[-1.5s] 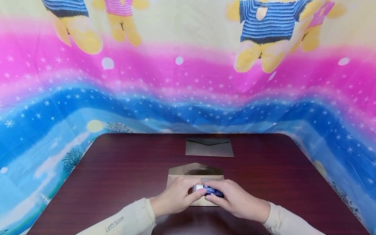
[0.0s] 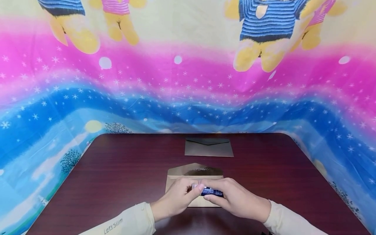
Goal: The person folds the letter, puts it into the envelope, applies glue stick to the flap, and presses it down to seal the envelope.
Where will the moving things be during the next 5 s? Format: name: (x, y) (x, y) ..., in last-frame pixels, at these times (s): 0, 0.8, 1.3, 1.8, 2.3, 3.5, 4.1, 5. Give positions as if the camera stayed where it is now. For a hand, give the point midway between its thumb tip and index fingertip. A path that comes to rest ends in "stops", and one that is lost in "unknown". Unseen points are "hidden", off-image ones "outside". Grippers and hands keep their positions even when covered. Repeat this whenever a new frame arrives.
blue and white glue stick: (213, 192) (217, 189) (227, 181) (232, 179) (233, 179) (217, 173) (205, 178) (197, 171)
translucent glue stick cap: (196, 188) (181, 182) (160, 171) (150, 172) (150, 175) stops
left hand: (202, 194) (187, 186) (167, 172) (157, 173) (154, 177) (200, 177) (206, 177) (201, 171)
right hand: (203, 195) (210, 191) (222, 182) (226, 179) (228, 180) (216, 167) (206, 168) (206, 180)

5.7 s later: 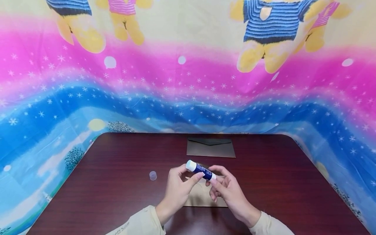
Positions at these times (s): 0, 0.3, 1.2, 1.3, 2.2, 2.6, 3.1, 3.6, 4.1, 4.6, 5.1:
blue and white glue stick: (201, 171) (202, 171) (213, 166) (215, 165) (213, 165) (194, 170) (188, 173) (197, 173) (209, 173) (216, 172) (213, 162)
left hand: (205, 172) (205, 172) (199, 175) (194, 178) (179, 192) stops
right hand: (211, 178) (211, 177) (218, 169) (220, 167) (213, 164) (193, 171) (189, 175) (198, 174) (209, 175) (216, 172) (212, 162)

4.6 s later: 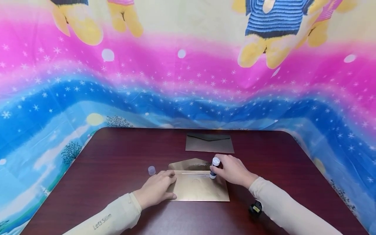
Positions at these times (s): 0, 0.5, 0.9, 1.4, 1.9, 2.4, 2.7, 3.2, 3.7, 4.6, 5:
blue and white glue stick: (214, 168) (212, 158) (194, 168) (188, 169) (198, 169) (215, 168) (220, 154) (214, 154) (198, 156) (204, 177) (202, 176)
left hand: (178, 188) (177, 189) (177, 189) (177, 189) (177, 190) (178, 189) (178, 189) (178, 185) (200, 159) (209, 173) (208, 174)
right hand: (215, 168) (211, 158) (194, 168) (188, 170) (199, 168) (215, 167) (221, 154) (217, 153) (205, 157) (202, 190) (201, 188)

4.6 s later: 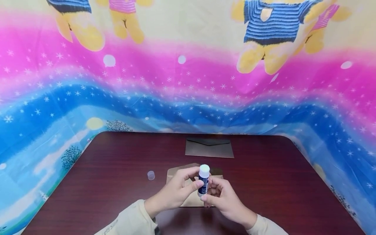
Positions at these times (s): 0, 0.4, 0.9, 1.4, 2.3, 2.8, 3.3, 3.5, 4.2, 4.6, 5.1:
blue and white glue stick: (203, 181) (202, 180) (203, 183) (204, 183) (202, 176) (211, 175) (218, 173) (219, 173) (221, 173) (213, 179) (209, 184)
translucent glue stick cap: (151, 176) (151, 176) (151, 176) (151, 176) (151, 176) (151, 176) (151, 174) (150, 174) (175, 166) (191, 175) (194, 181)
left hand: (209, 178) (207, 178) (209, 180) (208, 179) (205, 175) (188, 168) (157, 169) (156, 171) (178, 166) (195, 177) (198, 183)
right hand: (202, 194) (201, 192) (202, 195) (202, 193) (205, 188) (214, 179) (221, 177) (223, 176) (225, 173) (218, 179) (212, 186)

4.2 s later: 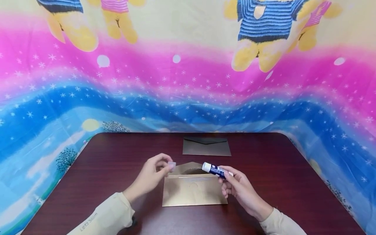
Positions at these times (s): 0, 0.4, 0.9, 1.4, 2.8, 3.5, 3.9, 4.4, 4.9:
blue and white glue stick: (217, 171) (210, 177) (206, 183) (204, 185) (205, 188) (219, 180) (229, 173) (243, 164) (252, 162)
translucent glue stick cap: (172, 166) (188, 175) (191, 180) (190, 183) (193, 183) (209, 173) (221, 166) (237, 157) (248, 155)
left hand: (175, 166) (192, 176) (195, 181) (197, 184) (199, 185) (194, 185) (193, 187) stops
right hand: (222, 172) (214, 177) (209, 184) (206, 188) (203, 191) (219, 183) (228, 176) (243, 167) (254, 165)

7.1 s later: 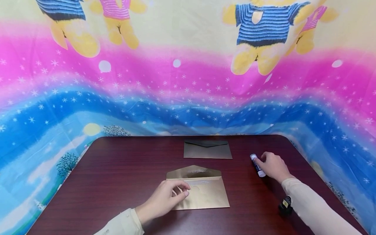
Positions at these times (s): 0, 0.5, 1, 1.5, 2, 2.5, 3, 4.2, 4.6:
left hand: (191, 193) (187, 186) (179, 180) (175, 176) (178, 179) (181, 181) (183, 184) (202, 196) (200, 197)
right hand: (261, 161) (254, 155) (237, 163) (220, 173) (213, 177) (210, 178) (208, 184) (202, 196) (202, 194)

